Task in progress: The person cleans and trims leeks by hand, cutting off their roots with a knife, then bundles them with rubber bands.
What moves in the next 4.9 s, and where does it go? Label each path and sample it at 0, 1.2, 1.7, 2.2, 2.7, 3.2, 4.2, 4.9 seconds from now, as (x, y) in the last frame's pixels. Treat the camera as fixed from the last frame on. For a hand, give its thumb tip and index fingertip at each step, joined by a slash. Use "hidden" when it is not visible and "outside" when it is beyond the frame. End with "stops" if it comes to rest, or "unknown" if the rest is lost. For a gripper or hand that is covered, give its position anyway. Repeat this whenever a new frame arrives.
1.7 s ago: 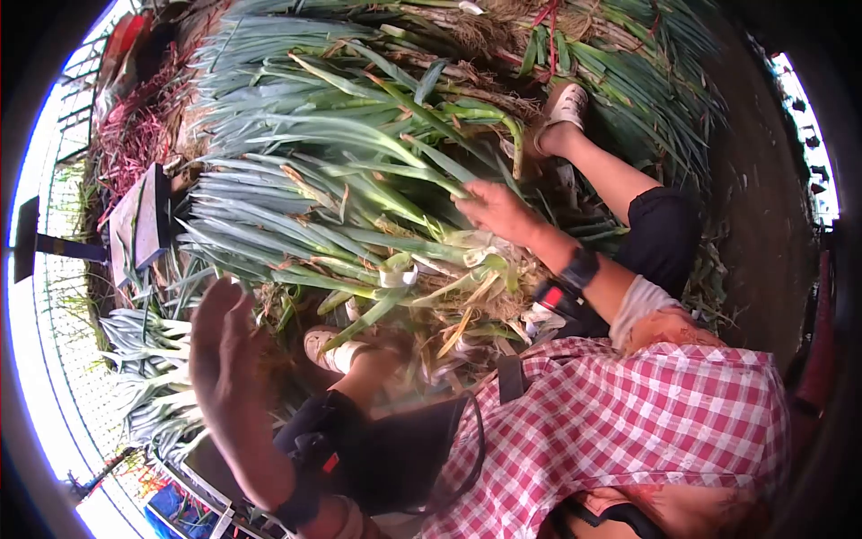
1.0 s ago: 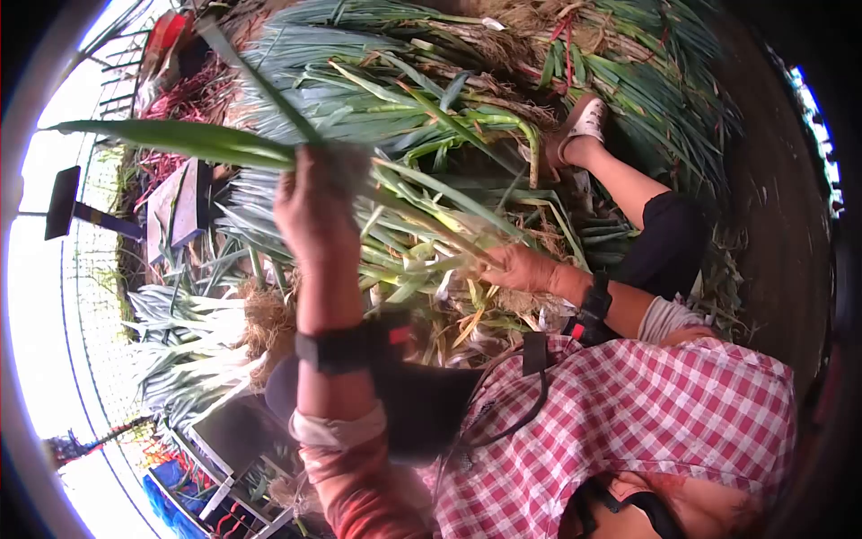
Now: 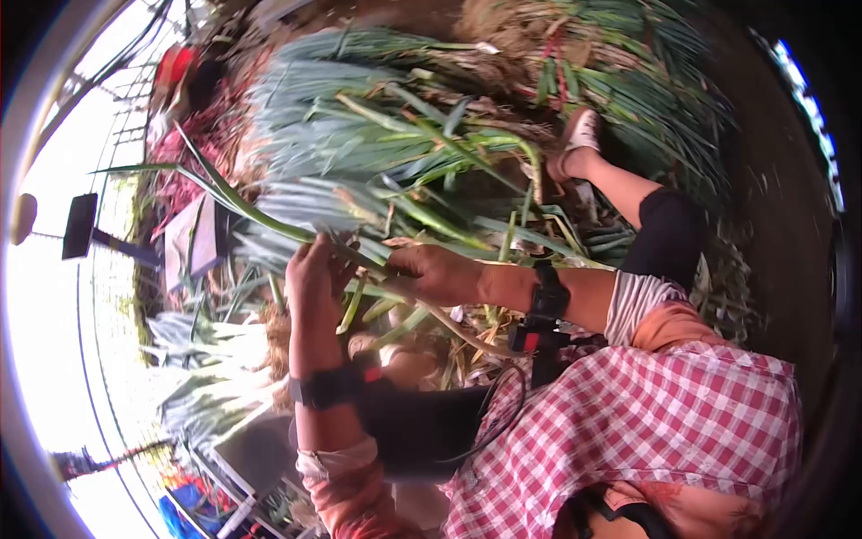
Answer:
leek with bent leaves: hidden (431, 223) (449, 204) (328, 231) (251, 284) (355, 245) (367, 242) (385, 250)
left hand: (316, 233)/(325, 230) (307, 237)/(310, 228) (331, 227)/(335, 220) (282, 220)/(283, 216) (197, 277)/(197, 274) (333, 239)/(344, 236) (473, 286)/(476, 285) (408, 263)/(412, 265)
right hand: (389, 277)/(395, 275) (464, 241)/(471, 235) (487, 229)/(495, 237) (380, 257)/(378, 241) (543, 258)/(545, 249) (456, 303)/(453, 284) (458, 266)/(461, 277) (475, 301)/(473, 285)

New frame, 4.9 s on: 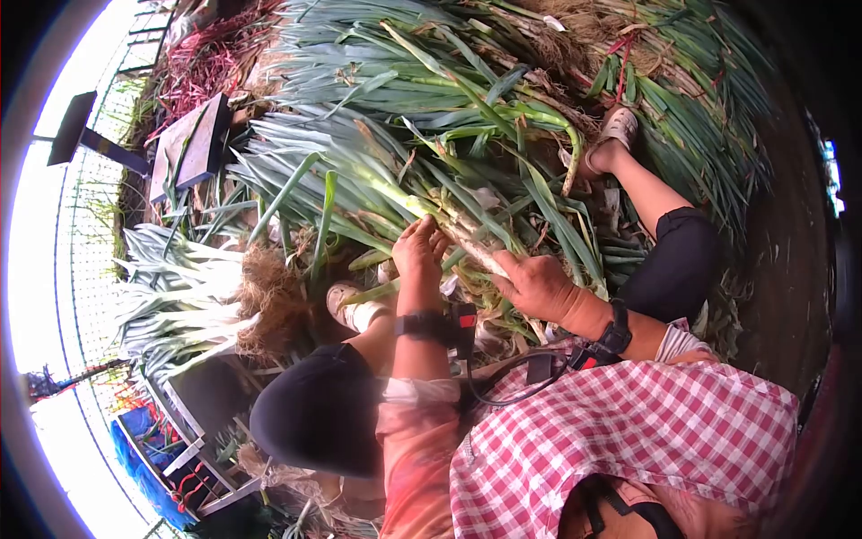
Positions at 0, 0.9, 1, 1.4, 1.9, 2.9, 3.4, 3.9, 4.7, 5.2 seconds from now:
leek with bent leaves: (397, 197) (407, 174) (401, 183) (362, 193) (386, 197) (102, 300) (185, 360) (154, 315) hidden hidden
thick leek with broad leaves: hidden hidden hidden hidden hidden hidden hidden (401, 239) (316, 172) (264, 154)
left hand: (426, 215)/(429, 219) (427, 203)/(434, 203) (417, 201)/(432, 206) (379, 195)/(392, 191) (388, 200)/(408, 197) (84, 309)/(91, 295) (209, 336)/(208, 334) unknown
right hand: (498, 278)/(501, 259) (488, 227)/(491, 215) (481, 230)/(488, 223) (578, 293)/(588, 287) (462, 241)/(460, 241) (555, 273)/(566, 268) (544, 272)/(549, 257) (468, 233)/(478, 225) (469, 277)/(470, 242) (268, 159)/(277, 170)

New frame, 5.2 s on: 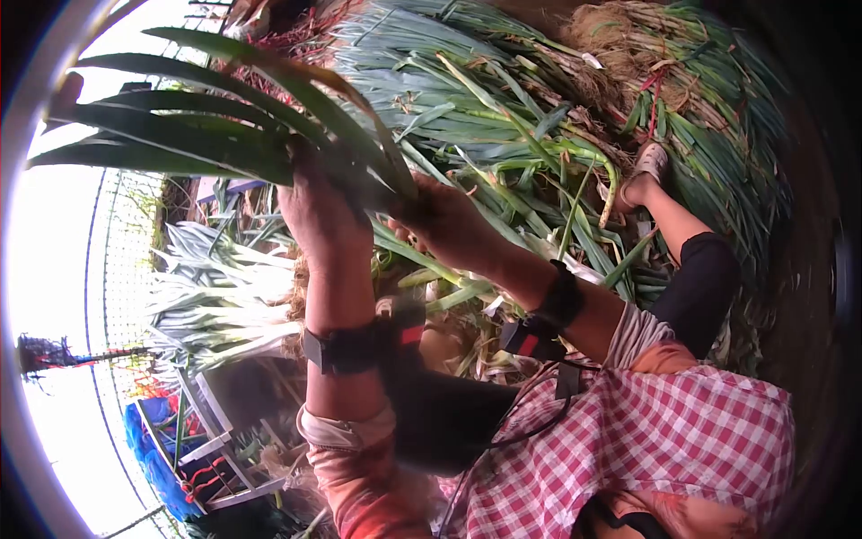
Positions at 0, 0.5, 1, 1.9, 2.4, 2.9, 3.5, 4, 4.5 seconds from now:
thick leek with broad leaves: (343, 175) (347, 181) (310, 192) (300, 212) (260, 235) (265, 249) (433, 241) (431, 230) (454, 210)
left hand: (293, 139)/(312, 130) (304, 157)/(310, 152) (224, 163)/(259, 142) (213, 197)/(239, 181) (195, 232)/(205, 223) (193, 239)/(202, 227) (415, 234)/(423, 230) (447, 257)/(455, 251) (437, 246)/(434, 244)
right hand: (391, 205)/(390, 211) (461, 219)/(467, 229) (492, 217)/(488, 198) (530, 279)/(519, 263) (557, 261)/(559, 222) (579, 268)/(577, 248) (533, 306)/(534, 280) (522, 290)/(520, 285) (542, 280)/(544, 272)

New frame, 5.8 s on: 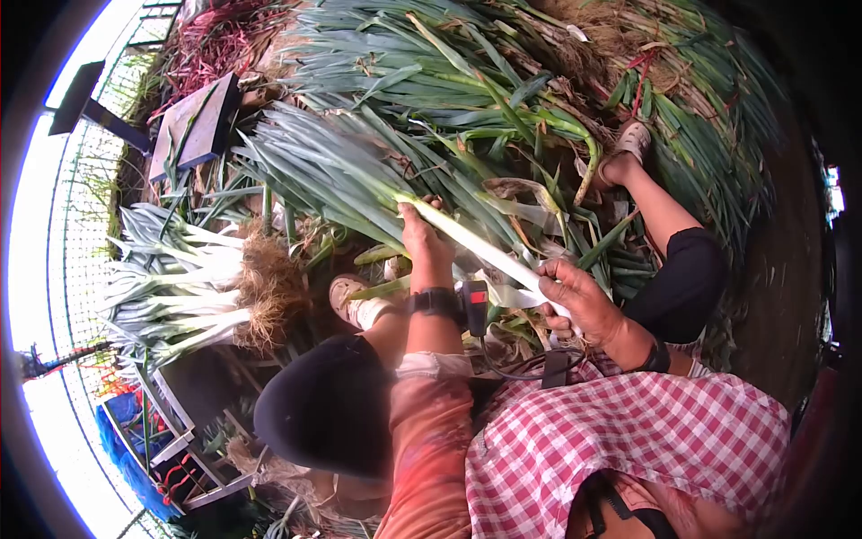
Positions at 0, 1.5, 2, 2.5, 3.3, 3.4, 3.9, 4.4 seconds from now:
thick leek with broad leaves: (418, 206) (423, 197) (404, 207) (391, 204) (330, 171) (253, 164) (142, 336) (151, 344)
left hand: (398, 201)/(427, 195) (430, 210)/(433, 217) (412, 192)/(422, 197) (390, 195)/(411, 198) (324, 164)/(339, 157) (256, 157)/(277, 155) (160, 326)/(135, 302) (155, 264)/(158, 211)
right hand: (546, 283)/(540, 284) (517, 264)/(520, 252) (532, 289)/(538, 278) (496, 262)/(503, 247) (567, 312)/(573, 324) (572, 310)/(584, 321) (554, 282)/(569, 291) (499, 258)/(508, 253)

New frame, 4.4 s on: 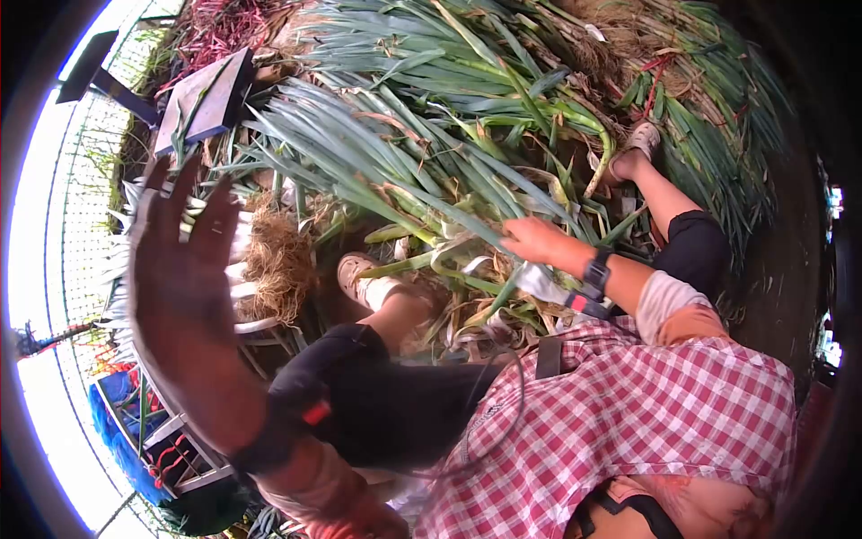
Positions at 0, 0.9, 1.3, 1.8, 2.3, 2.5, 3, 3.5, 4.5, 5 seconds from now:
thick leek with broad leaves: (157, 308) (177, 323) (177, 323) hidden hidden hidden hidden hidden hidden hidden
long curved leek: (418, 229) (418, 192) (418, 180) (248, 166) (265, 152) (281, 128) (240, 168) (228, 183) (228, 193) (236, 204)
left hand: (176, 212)/(183, 166) (310, 173)/(315, 164) (339, 113)/(361, 112) (117, 96)/(139, 84) (172, 79)/(193, 76) (240, 41)/(256, 43) (109, 162)/(118, 166) (129, 186)/(132, 182) (165, 172)/(165, 173) (158, 185)/(162, 193)
right hand: (503, 242)/(512, 238) (513, 235)/(504, 225) (534, 247)/(512, 229) (545, 270)/(543, 258) (396, 120)/(367, 130) (268, 86)/(268, 107) (545, 176)/(549, 191) (454, 233)/(454, 173) (475, 169)/(449, 175) (541, 259)/(525, 276)

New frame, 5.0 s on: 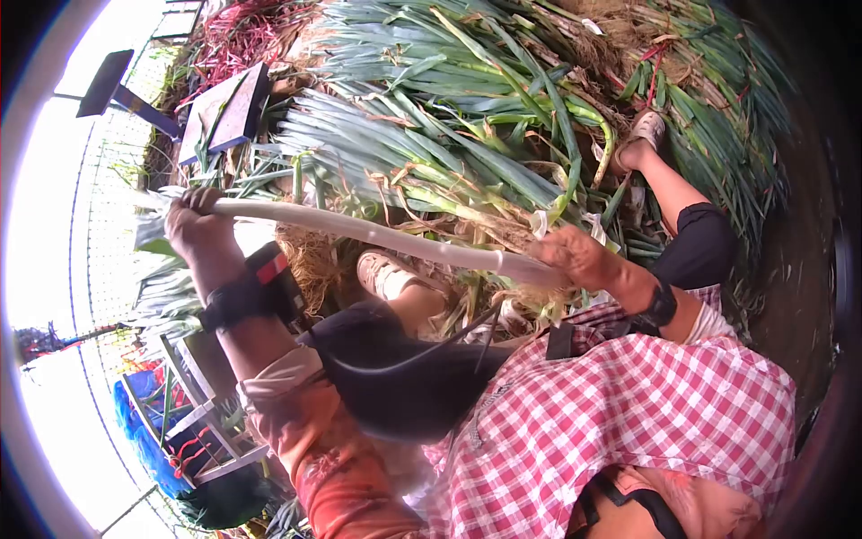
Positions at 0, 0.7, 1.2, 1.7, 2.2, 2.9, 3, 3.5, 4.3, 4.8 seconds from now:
long curved leek: (263, 209) (249, 199) (215, 319) stops
large leek with withered leaves: hidden hidden hidden (434, 195) (433, 192) (398, 150) (368, 139) (434, 160) (468, 156) (469, 163)
left hand: (190, 196)/(194, 203) (139, 224)/(146, 220) (115, 349)/(113, 358) (129, 293)/(133, 285) (234, 159)/(230, 140) (329, 102)/(338, 100) (305, 96)/(315, 93) (401, 145)/(411, 139) (431, 159)/(452, 164) (442, 158)/(449, 152)
right hand: (539, 251)/(527, 268) (432, 303)/(416, 269) (277, 298)/(281, 277) (507, 214)/(510, 197) (502, 228)/(503, 222) (571, 273)/(562, 256) (584, 276)/(575, 257) (539, 251)/(538, 211) (569, 248)/(558, 252) (585, 248)/(558, 254)

